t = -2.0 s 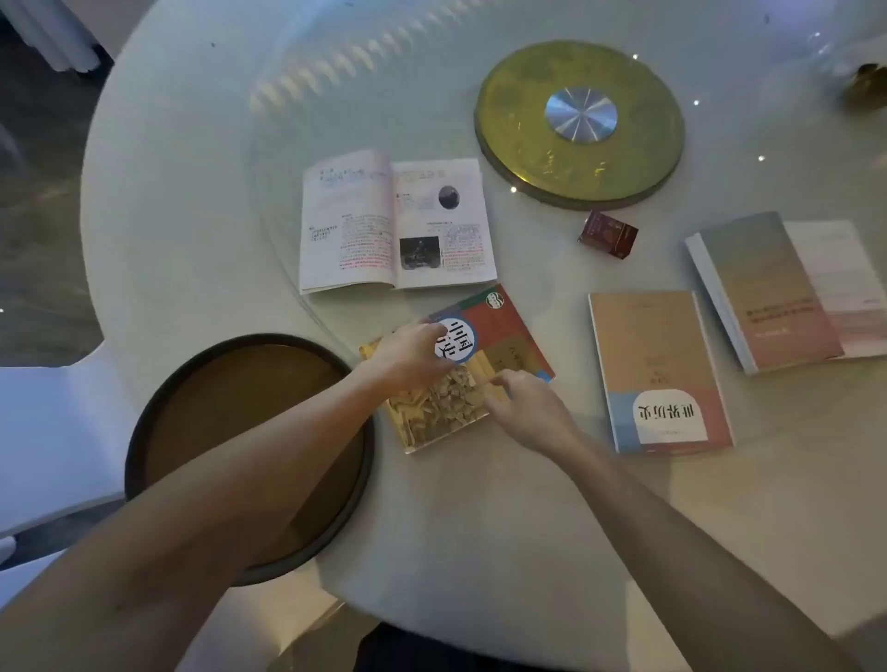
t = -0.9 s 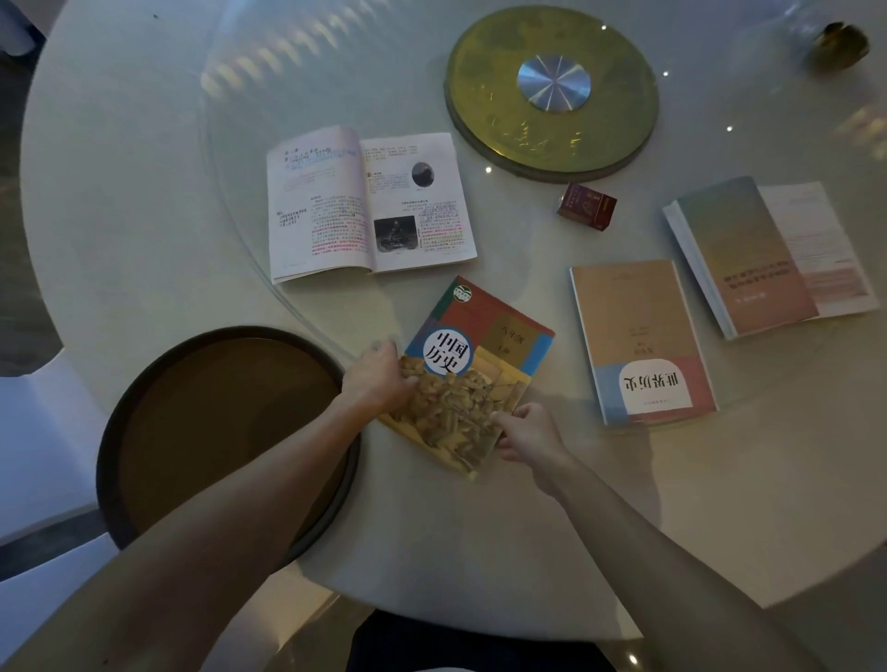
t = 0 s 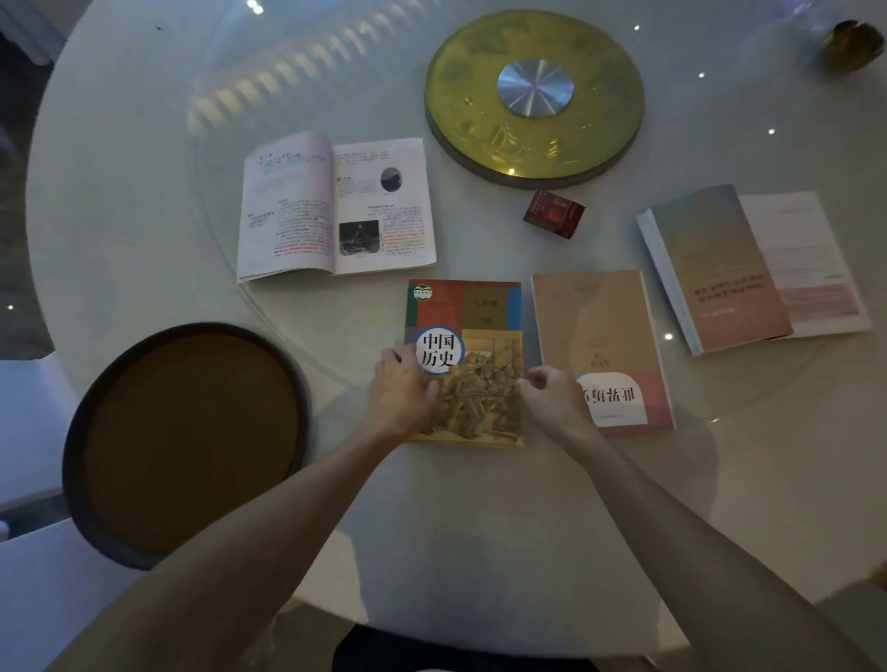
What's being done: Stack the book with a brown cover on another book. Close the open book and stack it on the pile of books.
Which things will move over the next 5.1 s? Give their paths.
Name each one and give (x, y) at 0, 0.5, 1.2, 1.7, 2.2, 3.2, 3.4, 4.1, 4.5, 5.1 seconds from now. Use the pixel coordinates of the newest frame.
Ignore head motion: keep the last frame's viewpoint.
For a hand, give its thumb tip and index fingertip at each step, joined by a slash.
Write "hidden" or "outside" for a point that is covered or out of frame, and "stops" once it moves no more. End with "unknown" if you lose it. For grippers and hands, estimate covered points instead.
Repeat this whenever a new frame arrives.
brown-cover world history book: (600, 349) (602, 352) (608, 345) (628, 340) (584, 323) (469, 355) (469, 371) (462, 365) (464, 363) (469, 355)
left hand: (436, 381)/(416, 356) (561, 371)/(555, 329) (593, 386)/(595, 330) (630, 307)/(628, 242) (543, 289)/(536, 288) (423, 340)/(421, 342) (417, 359)/(423, 362) (404, 349)/(401, 342) (451, 323)/(438, 305) (673, 301)/(635, 302)
right hand: (522, 379)/(522, 379) (645, 398)/(655, 389) (673, 386)/(681, 381) (734, 269)/(724, 270) (663, 196)/(660, 236) (519, 362)/(518, 374) (518, 373)/(519, 389) (522, 368)/(519, 382) (530, 360)/(538, 351) (781, 323)/(779, 324)

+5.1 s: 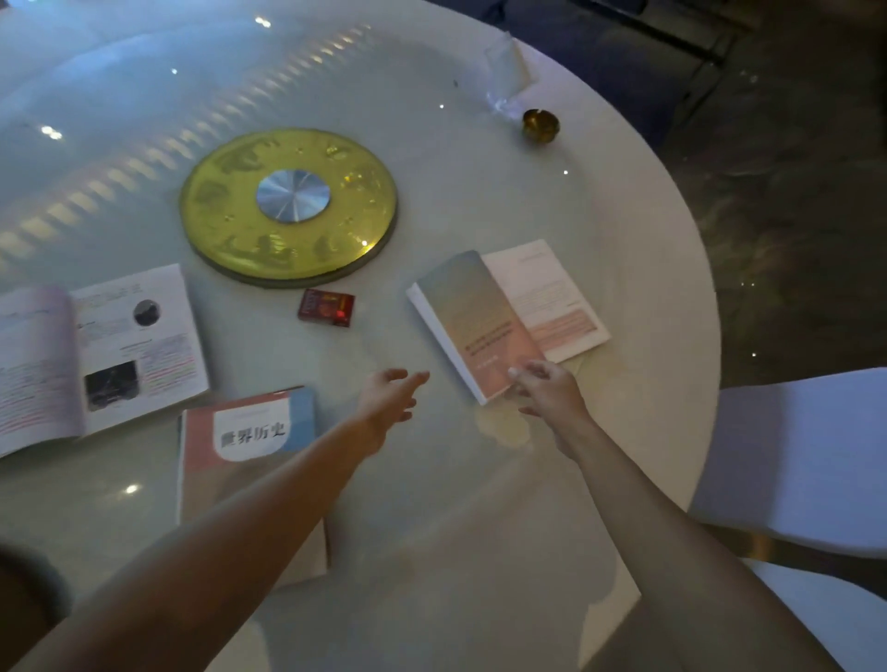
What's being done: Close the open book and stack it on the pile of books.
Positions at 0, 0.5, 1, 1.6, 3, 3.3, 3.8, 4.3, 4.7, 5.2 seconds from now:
Chinese history book with horse chariot cover: (506, 316) (513, 314) (508, 316) (501, 318) (450, 368) (449, 344) (407, 411) (304, 469) (265, 499) (260, 493)
left hand: (430, 372)/(412, 376) (484, 345)/(460, 364) (497, 343)/(461, 360) (484, 346)/(458, 363) (421, 441)/(431, 399) (420, 377)/(417, 365) (341, 362)/(346, 350) (223, 430)/(225, 418) (194, 508)/(189, 487) (179, 503)/(188, 482)
right hand: (516, 368)/(524, 365) (575, 356)/(586, 366) (582, 339)/(587, 340) (569, 363)/(565, 351) (492, 416)/(482, 389) (509, 341)/(487, 349) (420, 380)/(415, 347) (329, 423)/(329, 427) (290, 461)/(289, 468) (294, 471)/(289, 477)

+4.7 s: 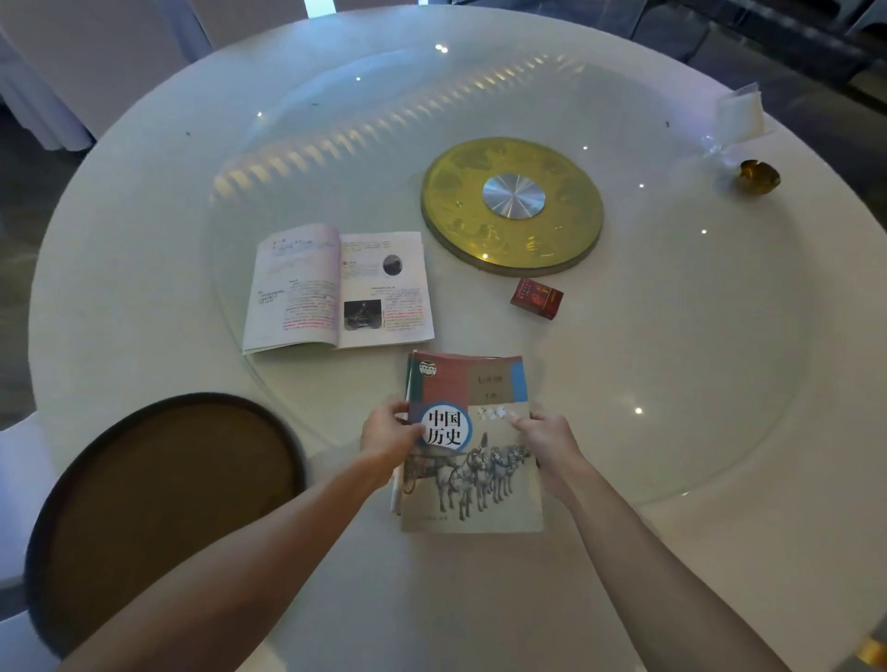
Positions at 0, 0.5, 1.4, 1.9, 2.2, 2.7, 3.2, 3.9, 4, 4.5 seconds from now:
world history book with ship cover: (340, 290) (340, 290) (340, 290) (349, 293) (382, 290) (385, 293) (376, 294) (414, 288) (429, 302) (461, 425)
left hand: (423, 428)/(416, 411) (408, 421)/(412, 407) (331, 338)/(312, 352) (317, 325)/(313, 322) (344, 325)/(345, 311) (351, 316)/(334, 311) (344, 307)/(335, 305) (373, 307)/(381, 281) (384, 320)/(392, 296) (411, 434)/(415, 426)
right hand: (510, 415)/(503, 421) (507, 425)/(498, 429) (425, 351)/(434, 319) (413, 354)/(399, 324) (412, 321)/(414, 310) (425, 306)/(426, 309) (414, 308)/(407, 314) (450, 301)/(443, 310) (469, 317)/(458, 323) (506, 431)/(504, 433)

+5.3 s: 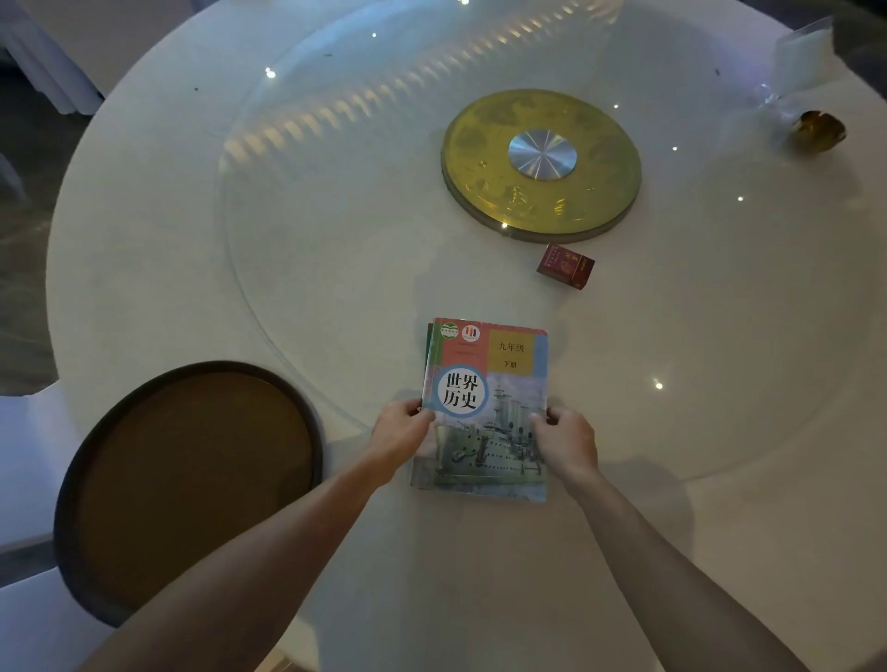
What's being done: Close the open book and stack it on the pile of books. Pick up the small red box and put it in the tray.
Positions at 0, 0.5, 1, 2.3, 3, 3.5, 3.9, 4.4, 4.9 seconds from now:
world history book with ship cover: (484, 409) (519, 397) (522, 394) (520, 380) stops
small red box: (565, 266) (565, 266) (565, 266) (565, 266) (571, 263) (563, 271) (471, 284) (288, 394) (241, 469)
left hand: (428, 413)/(441, 412) (467, 396)/(473, 401) (473, 363)/(475, 373) (473, 386)/(443, 372) (551, 266)/(527, 260) (549, 268)/(532, 278) (455, 285)/(447, 297) (270, 422)/(261, 428) (230, 491)/(221, 498)
right hand: (540, 418)/(542, 439) (570, 410)/(575, 425) (574, 389)/(581, 397) (594, 419)/(605, 430) (582, 276)/(602, 252) (581, 268)/(586, 255) (491, 277)/(491, 265) (289, 385)/(288, 370) (238, 454)/(243, 425)

